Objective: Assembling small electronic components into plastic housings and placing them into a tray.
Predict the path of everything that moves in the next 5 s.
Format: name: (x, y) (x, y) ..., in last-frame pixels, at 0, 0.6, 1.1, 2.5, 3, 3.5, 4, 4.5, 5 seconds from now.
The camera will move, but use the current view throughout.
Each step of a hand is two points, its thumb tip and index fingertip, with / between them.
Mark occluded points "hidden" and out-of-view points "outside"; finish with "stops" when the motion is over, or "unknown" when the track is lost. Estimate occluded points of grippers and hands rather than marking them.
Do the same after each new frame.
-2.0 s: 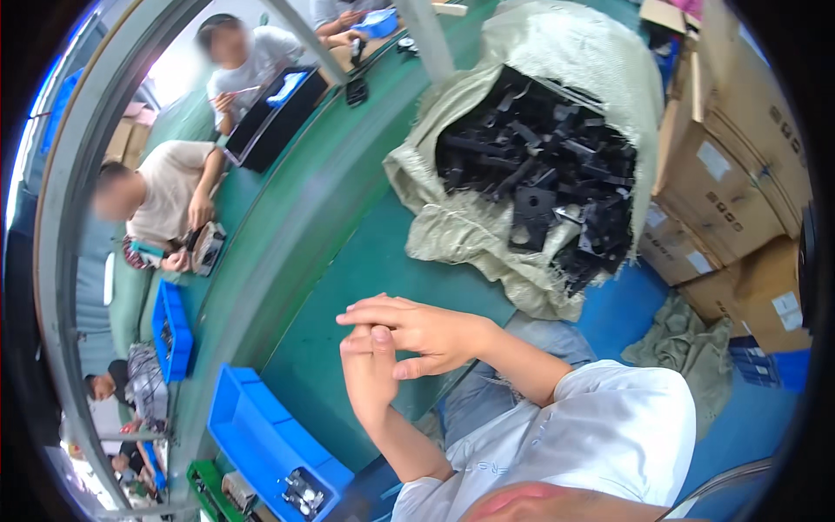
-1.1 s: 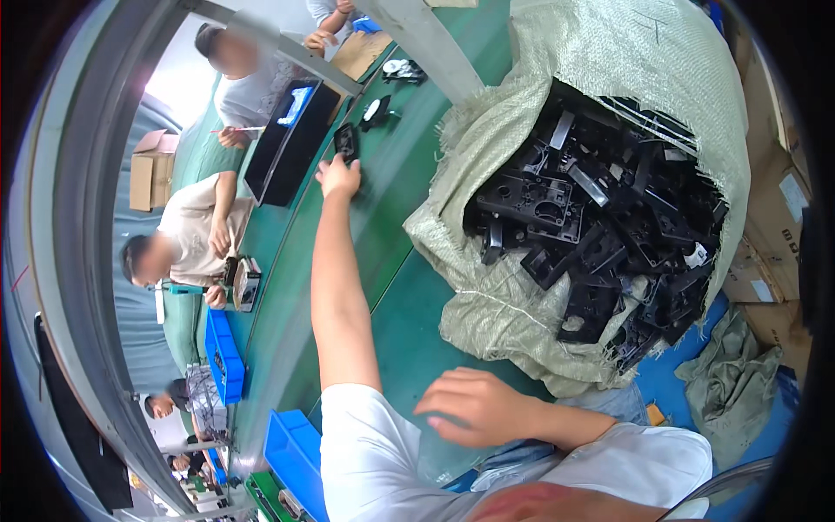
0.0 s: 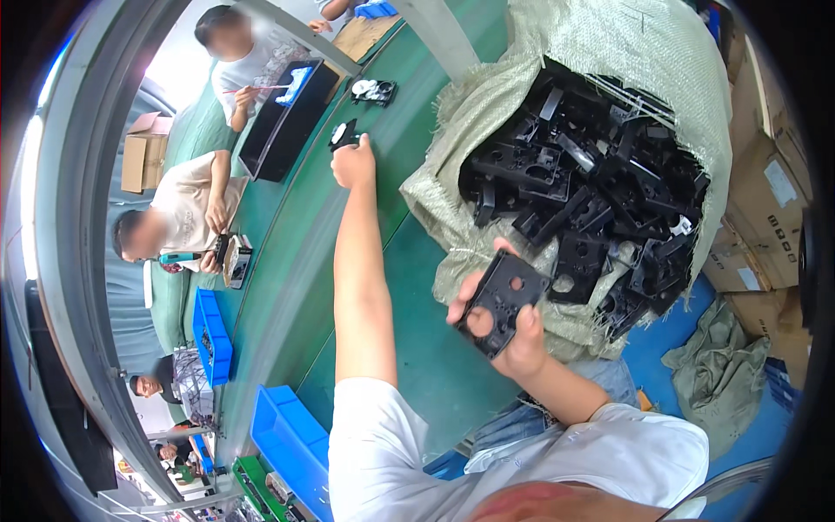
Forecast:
black gearbox with white gears and crank: (344, 134) (308, 278) (396, 432) (407, 428) (412, 407) (339, 507) (340, 488) stops
black plastic cover plate: (500, 303) (481, 310) (441, 361) (441, 376) (435, 381) (342, 506) hidden hidden hidden
left hand: (360, 143)/(361, 154) (277, 272)/(288, 270) (367, 364)/(384, 353) (387, 366)/(401, 359) (400, 358)/(415, 349) (335, 458)/(340, 453) (324, 469)/(327, 471) (338, 468)/(340, 472) (267, 346)/(275, 347)
right hand: (528, 310)/(498, 238) (510, 290)/(459, 250) (438, 349)/(413, 316) (434, 342)/(410, 345) (438, 344)/(416, 338) (408, 412)/(382, 406) (403, 402)/(391, 412) (413, 391)/(401, 399) (419, 406)/(405, 407)

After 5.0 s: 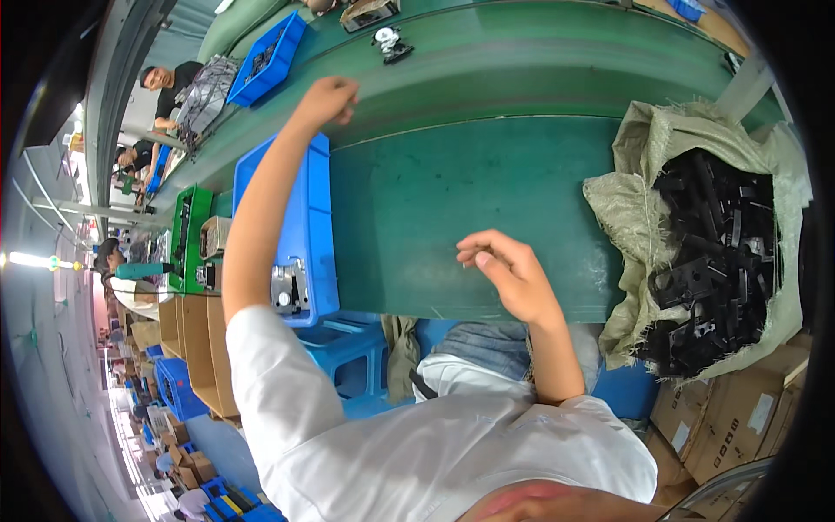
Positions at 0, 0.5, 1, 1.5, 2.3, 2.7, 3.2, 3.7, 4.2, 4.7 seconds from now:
black gearbox with white gears and crank: (391, 46) (383, 49) (388, 9) (586, 196) (583, 236) (563, 239) (589, 245) (600, 246) (603, 253) (596, 257)
black plastic cover plate: (681, 283) (681, 280) (680, 276) (680, 273) (695, 280) (629, 246) (610, 271) (615, 272) (612, 276) (606, 282)
left hand: (351, 89)/(355, 97) (382, 26)/(391, 23) (368, 9)/outside (553, 164)/(582, 128) (584, 236)/(580, 177) (564, 238)/(554, 174) (593, 256)/(583, 193) (604, 260)/(595, 200) (600, 259)/(591, 209) (595, 264)/(587, 213)
right hand: (483, 260)/(464, 249) (472, 265)/(462, 252) (662, 274)/(684, 260) (685, 276)/(708, 277) (704, 282)/(712, 280) (656, 243)/(655, 214) (639, 238)/(640, 204) (639, 241)/(632, 208) (643, 238)/(616, 214) (634, 240)/(608, 213)

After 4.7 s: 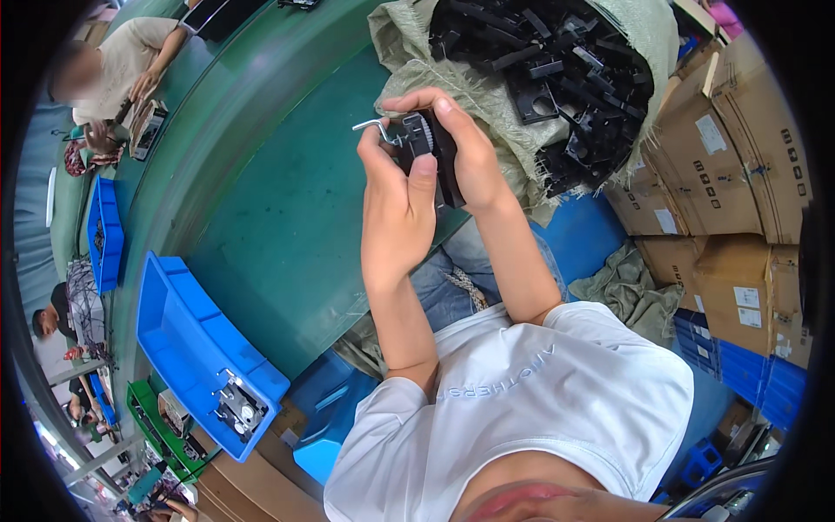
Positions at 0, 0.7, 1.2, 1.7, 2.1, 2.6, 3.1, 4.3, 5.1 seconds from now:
black gearbox with white gears and crank: (416, 147) (437, 137) (501, 133) (500, 142) (340, 273) (189, 378) (199, 381) stops
black plastic cover plate: (444, 157) (458, 142) (516, 150) (508, 152) (361, 273) hidden hidden hidden hidden
black gearbox with white gears and crank: (299, 4) (299, 4) (299, 4) (299, 4) (299, 4) (299, 4) (299, 4) (262, 51) (437, 134)
black plastic cover plate: hidden hidden hidden hidden hidden hidden hidden (611, 132) (634, 131)
left hand: (420, 154)/(383, 126) (461, 179)/(434, 129) (480, 181)/(477, 126) (478, 183)/(474, 135) (370, 312)/(312, 260) (198, 369)/(177, 375) (162, 282)/(158, 300) (214, 85)/(234, 59) (376, 127)/(424, 80)
right hand: (436, 104)/(395, 108) (480, 90)/(453, 70) (538, 101)/(507, 85) (522, 107)/(503, 111) (371, 168)/(322, 174) (345, 212)/(319, 215) (351, 202)/(338, 212) (417, 145)/(405, 146) (615, 140)/(645, 112)

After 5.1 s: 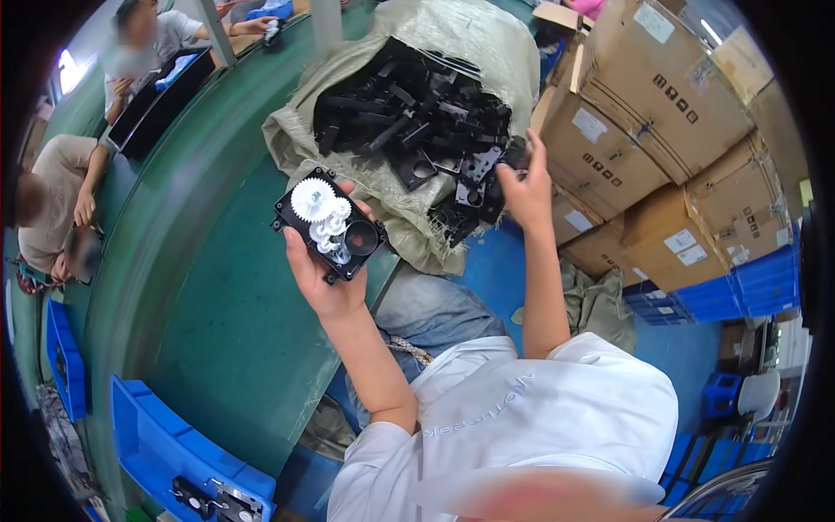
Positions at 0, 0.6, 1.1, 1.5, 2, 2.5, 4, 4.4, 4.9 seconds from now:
black gearbox with white gears and crank: (329, 224) (295, 241) (316, 231) (318, 229) (326, 231) (318, 230) (315, 232) (248, 362) (173, 467)
black plastic cover plate: (513, 155) (379, 170) (346, 220) (347, 223) (350, 222) (340, 227) (327, 227) (238, 363) hidden
left hand: (283, 230)/(313, 178) (265, 245)/(261, 222) (315, 231)/(277, 230) (323, 224)/(281, 225) (307, 230)/(295, 224) (300, 228)/(291, 226) (329, 233)/(299, 223) (281, 371)/(221, 374) (180, 463)/(166, 470)
right hand: (499, 171)/(519, 134) (400, 156)/(362, 138) (354, 197)/(314, 172) (349, 205)/(311, 178) (346, 202)/(314, 185) (336, 207)/(305, 193) (330, 214)/(304, 197) (303, 267)/(254, 259) (283, 288)/(256, 293)

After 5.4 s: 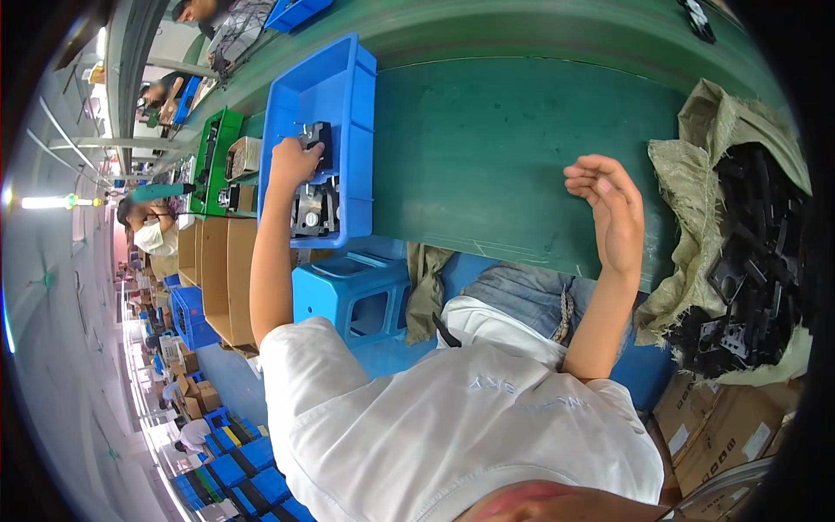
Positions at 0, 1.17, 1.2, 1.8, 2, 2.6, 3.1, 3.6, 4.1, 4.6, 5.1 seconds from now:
black gearbox with white gears and crank: outside outside outside outside (446, 51) (487, 101) stops
black gearbox with white gears and crank: (698, 18) (698, 18) (698, 18) (698, 18) (698, 18) outside outside (660, 99) (656, 195) (662, 198) (667, 201)
black plastic cover plate: hidden hidden hidden hidden hidden hidden (774, 224) (775, 189) (690, 192) (675, 204) (682, 210)
left hand: (322, 154)/(306, 163) (368, 15)/(369, 9) (389, 2)/outside (467, 2)/(458, 0) (449, 31)/(437, 28) outside outside (604, 60)/(636, 40) (636, 166)/(620, 117) (652, 190)/(631, 125) (666, 203)/(647, 142)
right hand: (596, 185)/(576, 161) (580, 190)/(562, 172) (578, 191)/(561, 172) (548, 205)/(536, 186) (545, 203)/(533, 186) (624, 222)/(616, 201) (771, 221)/(784, 216) (769, 207)/(786, 212) (705, 205)/(705, 177) (685, 206)/(693, 155) (702, 217)/(706, 165)

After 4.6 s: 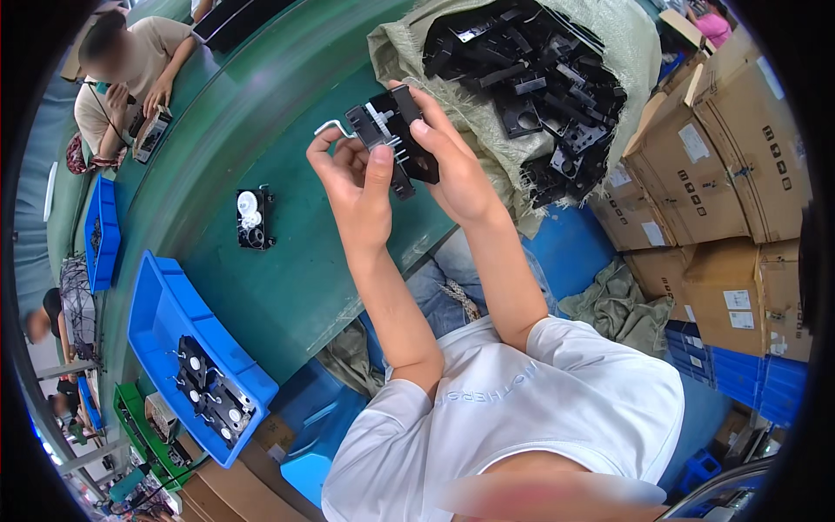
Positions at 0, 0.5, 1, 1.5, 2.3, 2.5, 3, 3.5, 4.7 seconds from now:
black gearbox with white gears and crank: (380, 144) (393, 140) (404, 131) (402, 136) (464, 112) (469, 124) (427, 150) (437, 157) (151, 378)
black plastic cover plate: (412, 133) (421, 130) (430, 126) (426, 127) (474, 130) (473, 145) (435, 170) (455, 177) hidden
left hand: (385, 148)/(337, 129) (403, 141)/(357, 125) (425, 142)/(376, 125) (426, 146)/(376, 130) (457, 168)/(421, 124) (449, 174)/(414, 130) (430, 197)/(387, 149) (433, 204)/(410, 159) (178, 355)/(163, 346)
right hand: (415, 126)/(391, 91) (433, 115)/(406, 84) (446, 111)/(419, 81) (435, 115)/(405, 91) (492, 97)/(449, 83) (495, 99)/(456, 88) (458, 108)/(426, 96) (463, 116)/(435, 109) (153, 319)/(142, 302)

